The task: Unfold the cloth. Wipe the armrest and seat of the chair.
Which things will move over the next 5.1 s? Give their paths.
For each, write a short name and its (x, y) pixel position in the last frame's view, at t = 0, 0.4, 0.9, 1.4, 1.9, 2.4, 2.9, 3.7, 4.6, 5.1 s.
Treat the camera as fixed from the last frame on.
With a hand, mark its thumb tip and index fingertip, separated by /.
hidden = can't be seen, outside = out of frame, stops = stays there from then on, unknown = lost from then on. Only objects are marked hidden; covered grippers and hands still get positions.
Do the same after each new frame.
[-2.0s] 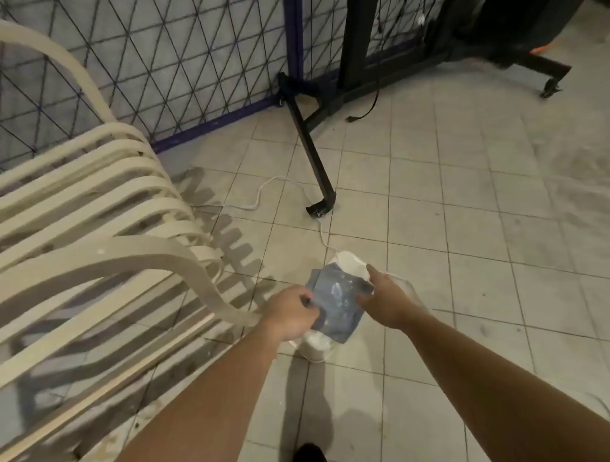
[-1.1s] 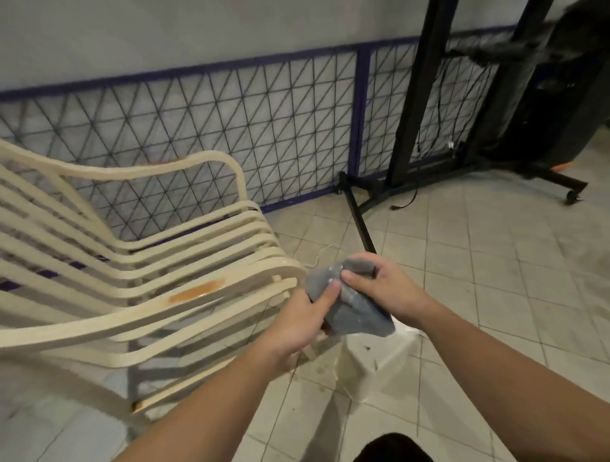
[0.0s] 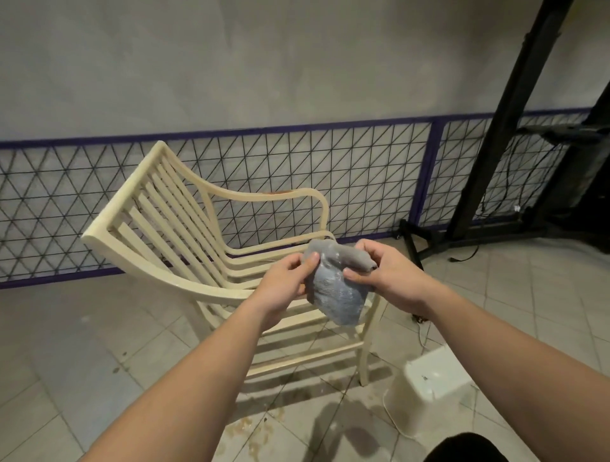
blue-grey cloth: (336, 282) (318, 277) (328, 273) (329, 271) (337, 283) (326, 280) (317, 281) (361, 262) (374, 283) (366, 277)
left hand: (317, 256)/(320, 267) (301, 255)/(302, 248) (328, 261)/(323, 259) (306, 259)/(305, 241) (304, 242)/(310, 257) (306, 237)/(312, 241) (304, 247)/(306, 243) (315, 257)/(312, 251) (341, 291)/(335, 276) (339, 290)/(334, 278)
right hand: (343, 277)/(348, 265) (344, 261)/(342, 262) (336, 232)/(348, 247) (338, 253)/(334, 250) (324, 255)/(308, 249) (317, 258)/(323, 248) (320, 242)/(333, 242) (367, 238)/(365, 233) (372, 297)/(361, 274) (364, 278)/(360, 261)

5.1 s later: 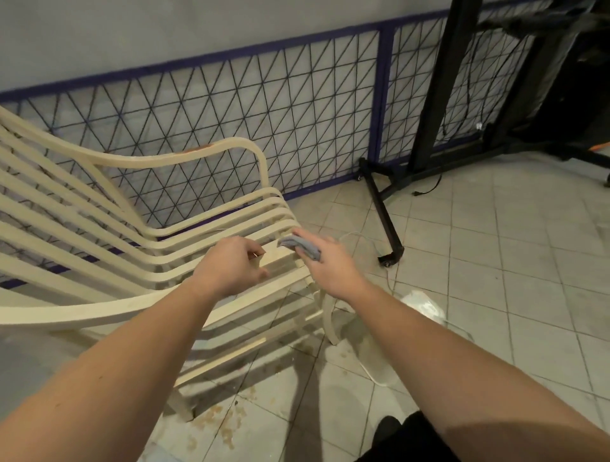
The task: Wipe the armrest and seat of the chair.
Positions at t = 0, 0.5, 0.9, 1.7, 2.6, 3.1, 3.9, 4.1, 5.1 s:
blue-grey cloth: (301, 247) (337, 284) (317, 244) (275, 251) (286, 256) (275, 257) (272, 254) (273, 260) (264, 259)
left hand: (270, 269)/(264, 253) (272, 269)/(265, 258) (270, 268)/(262, 258) (183, 299)/(177, 284) (181, 301)/(173, 296) (181, 299)/(175, 292) (179, 299)/(175, 292) (180, 300)/(174, 293) (183, 299)/(176, 288)
right hand: (298, 249)/(292, 227) (341, 259)/(335, 278) (315, 247)/(309, 237) (268, 255)/(261, 245) (305, 270)/(262, 254) (267, 263)/(255, 243) (267, 263)/(263, 253) (264, 276)/(240, 259) (280, 262)/(245, 259)

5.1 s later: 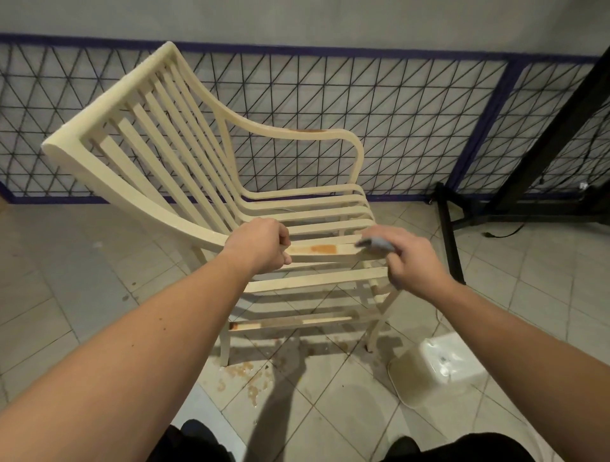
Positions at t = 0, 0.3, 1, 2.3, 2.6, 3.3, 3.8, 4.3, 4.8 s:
blue-grey cloth: (377, 245) (368, 249) (353, 247) (349, 254) (339, 252) (347, 253) (405, 254) (414, 288) (364, 252)
left hand: (291, 256)/(286, 245) (292, 257)/(287, 246) (285, 260)/(286, 246) (263, 257)/(259, 244) (261, 255)/(260, 244) (261, 253)/(260, 243) (355, 258)/(343, 252) (351, 255)/(342, 250) (275, 261)/(271, 230)
right hand: (389, 252)/(362, 239) (360, 251)/(351, 238) (342, 247)/(336, 237) (349, 249)/(336, 231) (325, 256)/(315, 235) (339, 257)/(326, 233) (404, 258)/(401, 237) (427, 260)/(412, 260) (353, 256)/(347, 234)

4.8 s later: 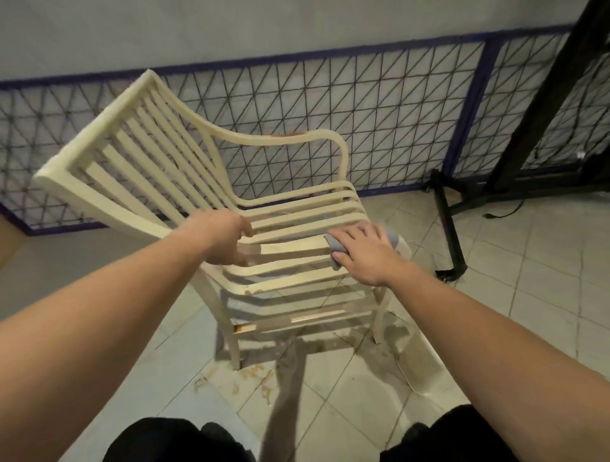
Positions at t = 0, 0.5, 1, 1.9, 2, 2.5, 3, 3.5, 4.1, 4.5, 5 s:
blue-grey cloth: (345, 244) (300, 246) (273, 240) (201, 244) (231, 249) (240, 247) (148, 227) (121, 208) (195, 243) (74, 188) (123, 242)
left hand: (258, 260)/(254, 233) (203, 239)/(211, 243) (199, 281)/(188, 297) (184, 265)/(187, 259) (185, 264)/(187, 259) (187, 265)/(188, 259) (174, 275)/(182, 270) (178, 272)/(184, 268) (185, 266)/(184, 264) (157, 262)/(151, 247) (44, 205)/(67, 188)
right hand: (334, 249)/(327, 229) (283, 257)/(276, 235) (278, 246)/(259, 234) (195, 251)/(191, 239) (222, 255)/(220, 244) (213, 252)/(210, 250) (137, 239)/(135, 207) (112, 217)/(104, 194) (193, 251)/(187, 229) (61, 178)/(55, 169) (140, 251)/(117, 243)

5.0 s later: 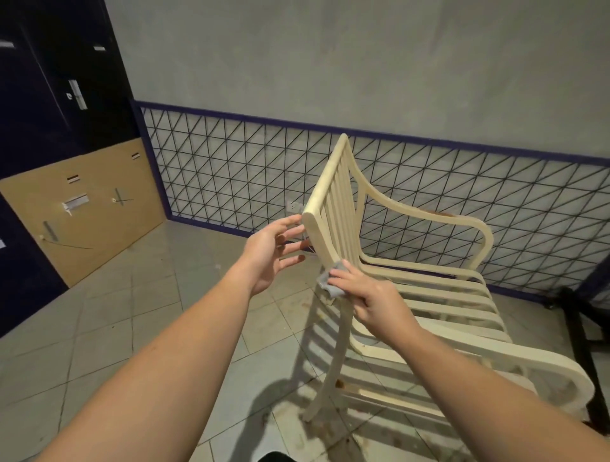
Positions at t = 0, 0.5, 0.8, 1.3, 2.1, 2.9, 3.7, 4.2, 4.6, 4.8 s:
blue-grey cloth: (333, 280) (336, 277) (392, 318) (365, 303) (342, 334) (348, 330) (356, 339) (338, 311) (336, 396) (339, 418)
left hand: (286, 230)/(301, 221) (299, 214)/(320, 228) (283, 216)/(321, 230) (328, 252)/(328, 248) (341, 280)/(341, 268) (327, 288)/(329, 283) (355, 282)/(359, 267) (352, 283)/(351, 281) (354, 283)/(355, 280) (356, 280)/(357, 281)
right hand: (343, 293)/(327, 279) (348, 295)/(331, 271) (400, 336)/(386, 319) (372, 312)/(364, 281) (348, 327)/(351, 316) (360, 323)/(356, 303) (366, 338)/(365, 329) (348, 316)/(344, 318) (346, 387)/(345, 381) (348, 400)/(348, 405)

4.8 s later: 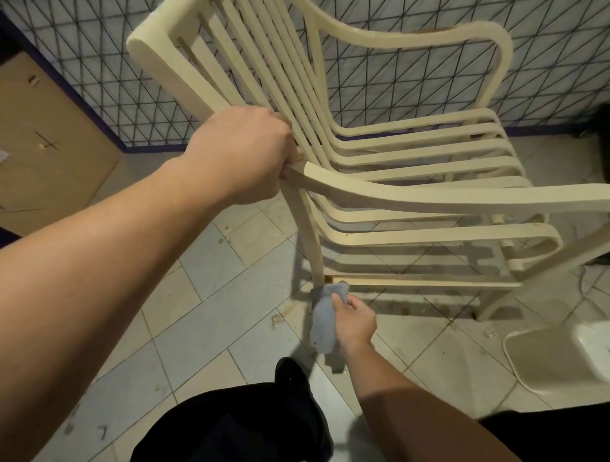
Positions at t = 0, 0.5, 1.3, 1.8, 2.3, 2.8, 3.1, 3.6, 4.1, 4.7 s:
blue-grey cloth: (326, 316) (299, 224) (306, 268) (304, 257) (308, 253) (362, 302) (365, 280) (351, 303) (365, 281) (377, 281)
left hand: (290, 155)/(296, 156) (260, 183)/(271, 172) (301, 209)/(300, 206) (301, 206)/(301, 208) (273, 188)/(293, 193) (293, 197)/(294, 190) (292, 198)/(294, 188) (294, 197)/(296, 191) (307, 212)/(310, 203) (335, 299)/(320, 305)
right hand: (334, 297)/(335, 301) (306, 225)/(322, 205) (315, 256)/(317, 247) (311, 245)/(313, 229) (315, 246)/(312, 230) (365, 292)/(359, 278) (371, 281)/(362, 281) (347, 308)/(332, 290) (358, 283)/(349, 268) (410, 299)/(374, 265)

